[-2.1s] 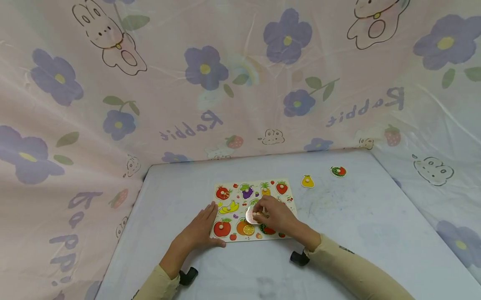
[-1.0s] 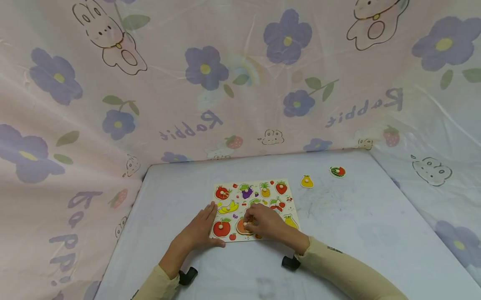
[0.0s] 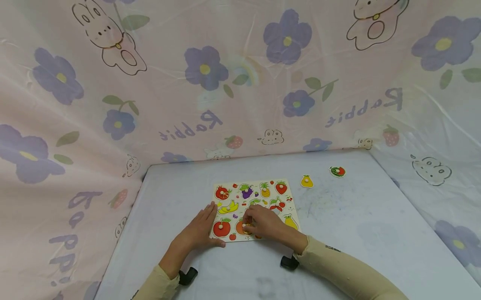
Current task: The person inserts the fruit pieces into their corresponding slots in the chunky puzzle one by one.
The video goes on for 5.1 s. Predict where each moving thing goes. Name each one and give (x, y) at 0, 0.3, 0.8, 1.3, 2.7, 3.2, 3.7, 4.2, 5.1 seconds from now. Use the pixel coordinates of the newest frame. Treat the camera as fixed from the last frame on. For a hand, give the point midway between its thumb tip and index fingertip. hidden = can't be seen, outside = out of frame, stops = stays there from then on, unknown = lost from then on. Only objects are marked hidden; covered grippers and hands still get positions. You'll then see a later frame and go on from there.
right hand: (245, 229) (247, 229) (254, 224) (266, 211) (322, 174) (334, 168) (341, 169) stops

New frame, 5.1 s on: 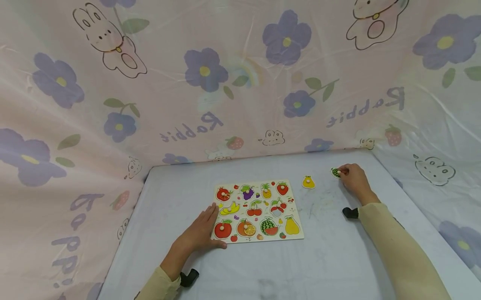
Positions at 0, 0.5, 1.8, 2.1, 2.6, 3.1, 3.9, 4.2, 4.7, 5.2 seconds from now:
watermelon puzzle piece: (339, 172) (336, 175) (316, 179) (311, 182) (300, 189) (291, 194) (280, 205) (277, 209) (273, 216) (270, 223)
right hand: (344, 173) (340, 175) (320, 180) (314, 183) (303, 190) (294, 195) (282, 206) (280, 210) (276, 219) (272, 225)

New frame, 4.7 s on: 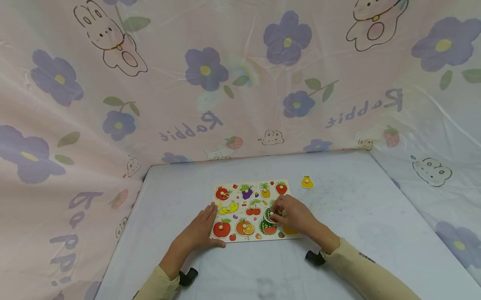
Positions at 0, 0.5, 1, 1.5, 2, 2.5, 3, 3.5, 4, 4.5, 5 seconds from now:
watermelon puzzle piece: (272, 216) (269, 222) (268, 226) stops
right hand: (274, 218) (271, 224) (270, 228) (269, 229) (269, 229) (269, 229) (277, 220) (289, 204) (300, 190) (307, 181) (310, 180)

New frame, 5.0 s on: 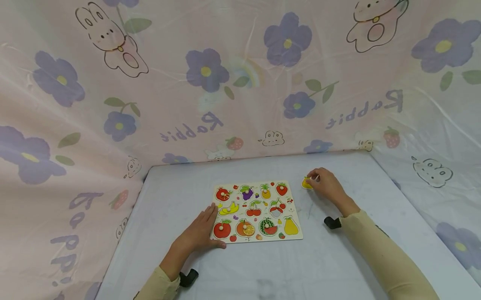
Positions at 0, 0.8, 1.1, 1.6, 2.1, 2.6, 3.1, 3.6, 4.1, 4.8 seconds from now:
yellow pear puzzle piece: (307, 183) (307, 183) (307, 183) (306, 184) (302, 188) (299, 192) (295, 199) (292, 206) (291, 214) (290, 223)
right hand: (311, 181) (310, 184) (310, 184) (310, 185) (306, 188) (302, 192) (298, 200) (295, 207) (294, 215) (293, 224)

